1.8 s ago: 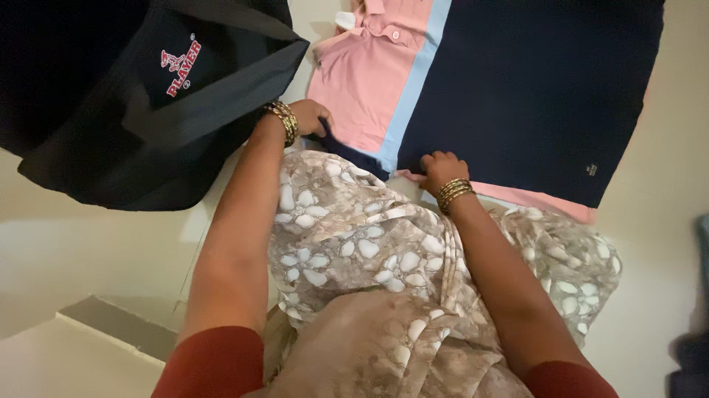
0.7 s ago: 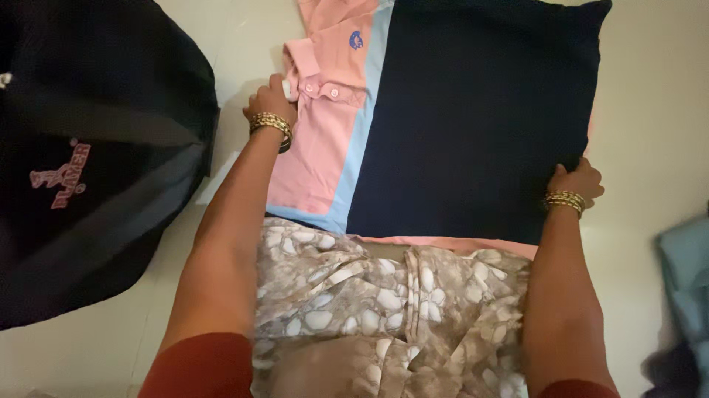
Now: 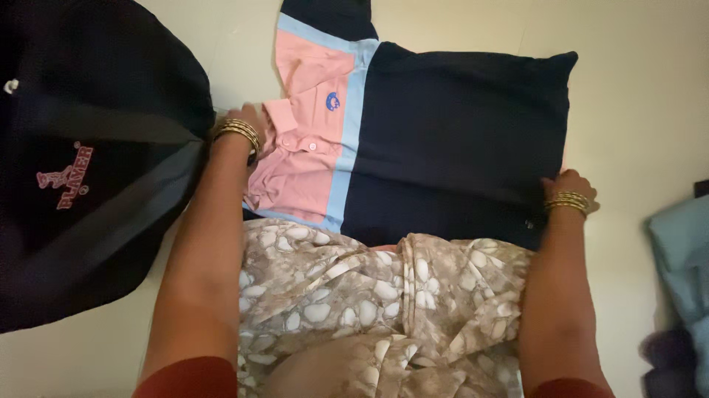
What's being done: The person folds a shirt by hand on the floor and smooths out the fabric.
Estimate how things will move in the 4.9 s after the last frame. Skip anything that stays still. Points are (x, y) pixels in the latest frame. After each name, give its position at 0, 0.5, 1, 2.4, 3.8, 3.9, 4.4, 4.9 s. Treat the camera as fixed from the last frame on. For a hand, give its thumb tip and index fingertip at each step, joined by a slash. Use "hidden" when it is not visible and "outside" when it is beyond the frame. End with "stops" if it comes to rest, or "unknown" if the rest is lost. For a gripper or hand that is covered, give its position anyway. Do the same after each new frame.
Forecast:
navy, pink and light blue polo shirt: (415, 144) (415, 154) (412, 157) (426, 145) (411, 136) (412, 133) (415, 131) (409, 126)
left hand: (262, 129)/(252, 119) (268, 129)/(253, 114) (361, 138)/(350, 101) (359, 115)/(340, 78) (373, 34)/(370, 30) (376, 20)/(370, 22) (373, 13)/(372, 13) (407, 52)/(412, 37)
right hand: (545, 183)/(562, 184) (561, 188)/(570, 192) (402, 140)/(413, 109) (606, 68)/(602, 61) (610, 66)/(613, 66) (611, 62)/(616, 64) (610, 60)/(613, 60) (425, 66)/(429, 39)

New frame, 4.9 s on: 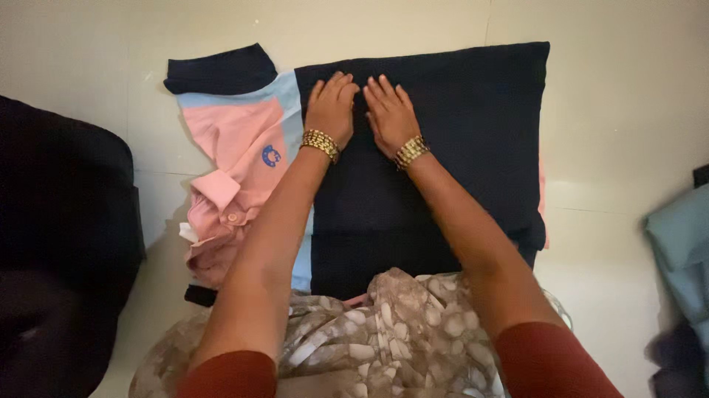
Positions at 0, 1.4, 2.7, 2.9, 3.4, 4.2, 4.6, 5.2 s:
left hand: (352, 100)/(354, 84) (339, 162)/(314, 130) (344, 160)/(321, 130) (359, 138)/(355, 120) (322, 111)/(298, 82) (340, 129)/(330, 95) stops
right hand: (374, 108)/(373, 81) (483, 139)/(512, 118) (444, 93)/(464, 67) (385, 114)/(392, 89) (382, 115)/(390, 87) (454, 90)/(474, 63) (471, 91)/(496, 66) (479, 89)/(508, 66)

